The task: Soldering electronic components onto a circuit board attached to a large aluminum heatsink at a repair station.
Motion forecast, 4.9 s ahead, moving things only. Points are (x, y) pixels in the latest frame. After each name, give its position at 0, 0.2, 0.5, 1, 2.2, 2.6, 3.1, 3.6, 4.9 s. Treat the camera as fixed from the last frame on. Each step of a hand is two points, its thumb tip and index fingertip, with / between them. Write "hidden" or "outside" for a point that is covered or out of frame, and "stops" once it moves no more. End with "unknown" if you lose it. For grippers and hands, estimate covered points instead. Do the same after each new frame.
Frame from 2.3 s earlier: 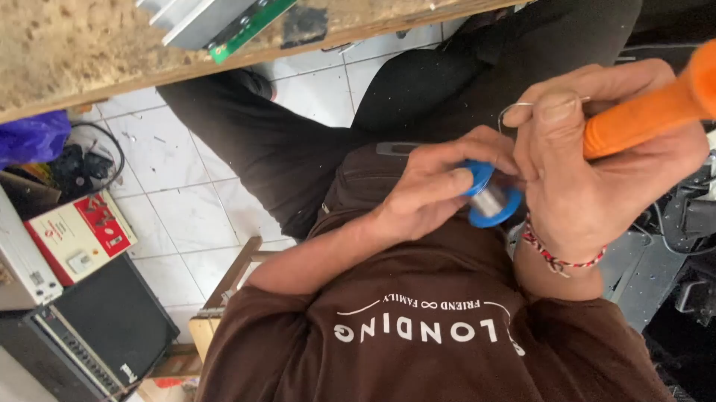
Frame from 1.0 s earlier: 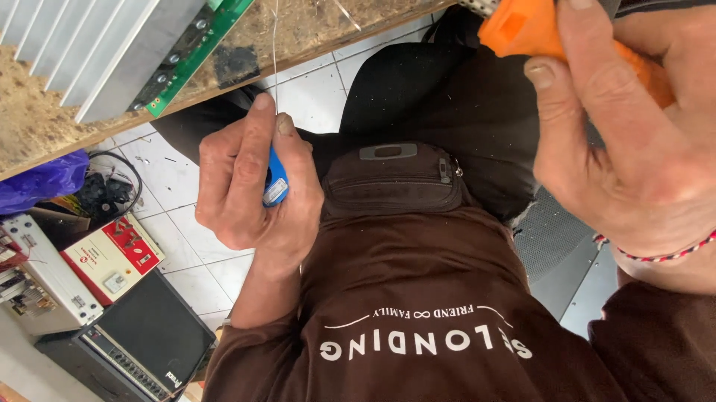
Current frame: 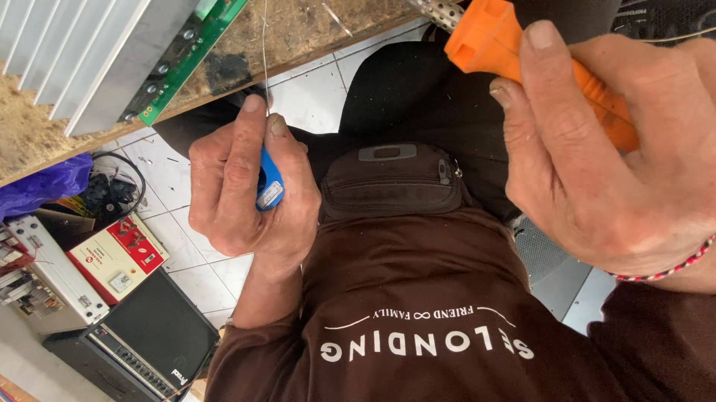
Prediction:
orange soldering iron: (492, 42) (491, 42) (497, 45) (503, 44) (508, 43) (500, 45) (512, 40) (537, 68) hidden
blue spool of solder wire: (268, 184) (268, 184) (267, 189) (265, 202) (268, 200) (269, 199) (277, 194) (276, 200) (258, 207)
left hand: (265, 114)/(251, 107) (266, 116)/(248, 106) (265, 120)/(248, 114) (266, 141)/(247, 135) (270, 141)/(253, 138) (267, 143)/(252, 137) (276, 137)/(263, 130) (276, 146)/(261, 140) (258, 153)/(245, 152)
right hand: (507, 78)/(536, 31) (508, 80)/(534, 34) (505, 89)/(547, 36) (524, 80)/(551, 33) (530, 80)/(556, 35) (514, 86)/(554, 78) (535, 90)/(569, 43) (561, 112)/(606, 53) unknown

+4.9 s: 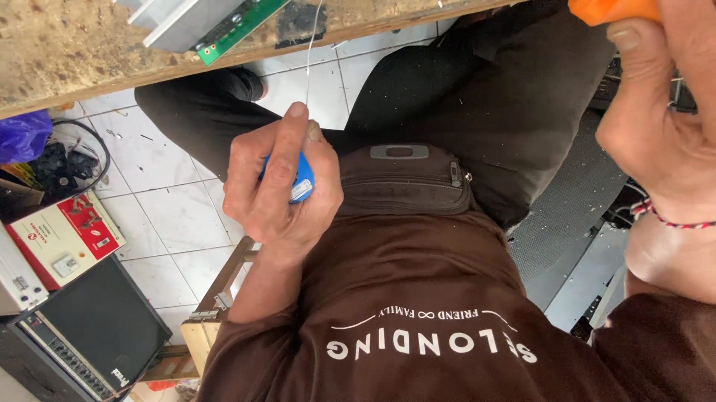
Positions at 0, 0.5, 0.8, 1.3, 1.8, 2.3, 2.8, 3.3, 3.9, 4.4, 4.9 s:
orange soldering iron: hidden outside (630, 7) (534, 48) (491, 42) (465, 48) (446, 80) (425, 106) (406, 125) (406, 129) (423, 120)
blue spool of solder wire: (295, 179) (291, 181) (293, 182) (281, 187) (273, 194) (269, 192) (271, 184) (269, 178) (267, 165) stops
left hand: (298, 123)/(300, 114) (291, 127)/(290, 119) (294, 127)/(291, 118) (282, 129)/(279, 125) (274, 136)/(268, 130) (270, 130)/(262, 125) (270, 122)/(269, 118) (261, 116)/(263, 109) (259, 101)/(262, 94) stops

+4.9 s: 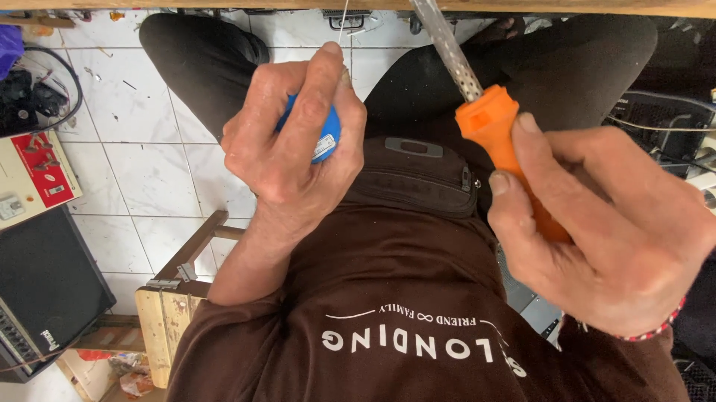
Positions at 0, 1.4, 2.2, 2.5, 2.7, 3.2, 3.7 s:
orange soldering iron: (490, 118) (501, 101) (497, 103) (497, 102) (503, 105) (499, 110) (489, 109)
blue spool of solder wire: (315, 131) (318, 126) (320, 123) (322, 118) (323, 114) (316, 123) (320, 118)
left hand: (321, 63)/(336, 55) (325, 60)/(344, 52) (329, 59)/(349, 51) (331, 52)/(350, 45) (333, 49)/(351, 40) (328, 56)/(342, 51) (333, 51)/(348, 45)
right hand: (513, 157)/(512, 148) (520, 145)/(541, 131) (539, 140)/(526, 116) (540, 138)/(515, 117) (538, 147)/(527, 121) (531, 147)/(523, 128) (520, 150)/(512, 127)

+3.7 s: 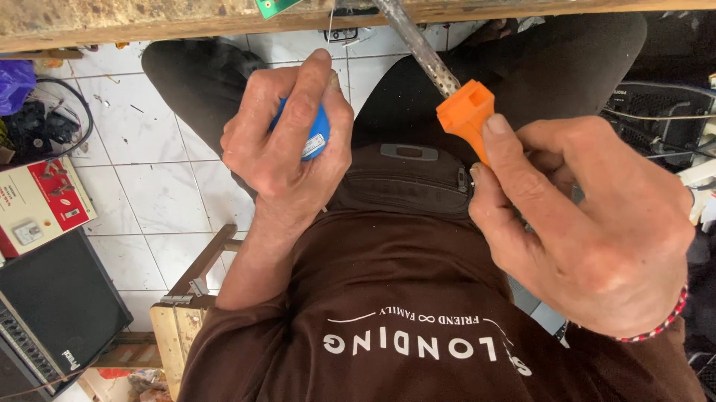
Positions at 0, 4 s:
blue spool of solder wire: (307, 131) (282, 2)
green circuit board with aluminum heatsink: (274, 7) outside
left hand: (315, 67)/(327, 61) (202, 30)/(207, 29)

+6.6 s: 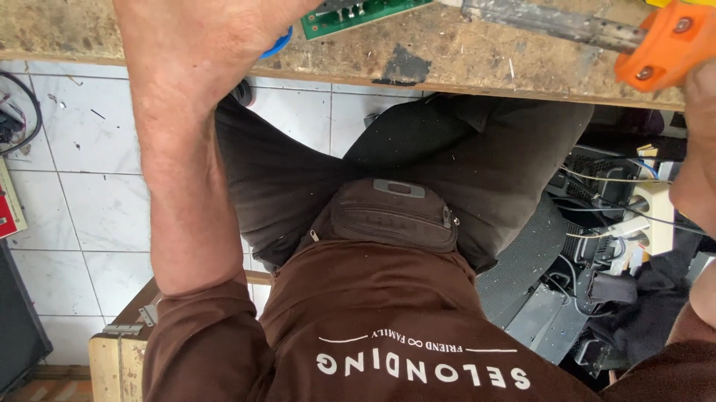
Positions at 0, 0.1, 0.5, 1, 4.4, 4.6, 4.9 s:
orange soldering iron: hidden (661, 45) (656, 60) (661, 77) hidden hidden hidden
blue spool of solder wire: (275, 40) (275, 38) (283, 38) (278, 40) (250, 13) stops
left hand: (219, 113)/(208, 106) (242, 97)/(229, 91) (257, 66)/(242, 61) (258, 71)/(241, 65) (278, 62)/(249, 54) (275, 64)/(246, 56) (284, 54)/(255, 48)

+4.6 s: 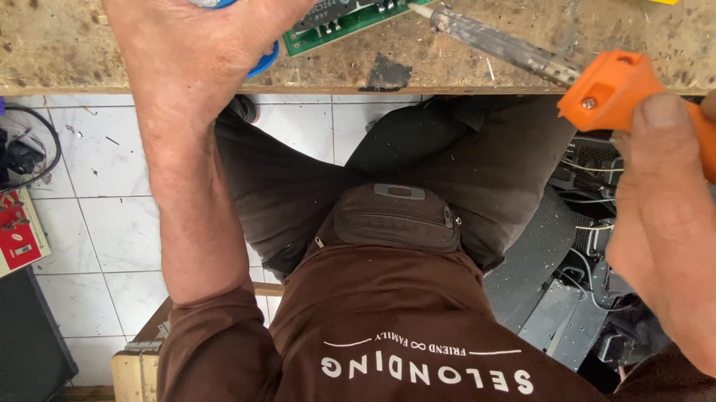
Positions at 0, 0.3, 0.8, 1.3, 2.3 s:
orange soldering iron: hidden hidden (597, 73) (638, 63) (589, 83)
left hand: (268, 84)/(240, 79) (277, 73)/(249, 70) (267, 58)/(237, 54) (276, 52)/(246, 49) (290, 47)/(260, 46)

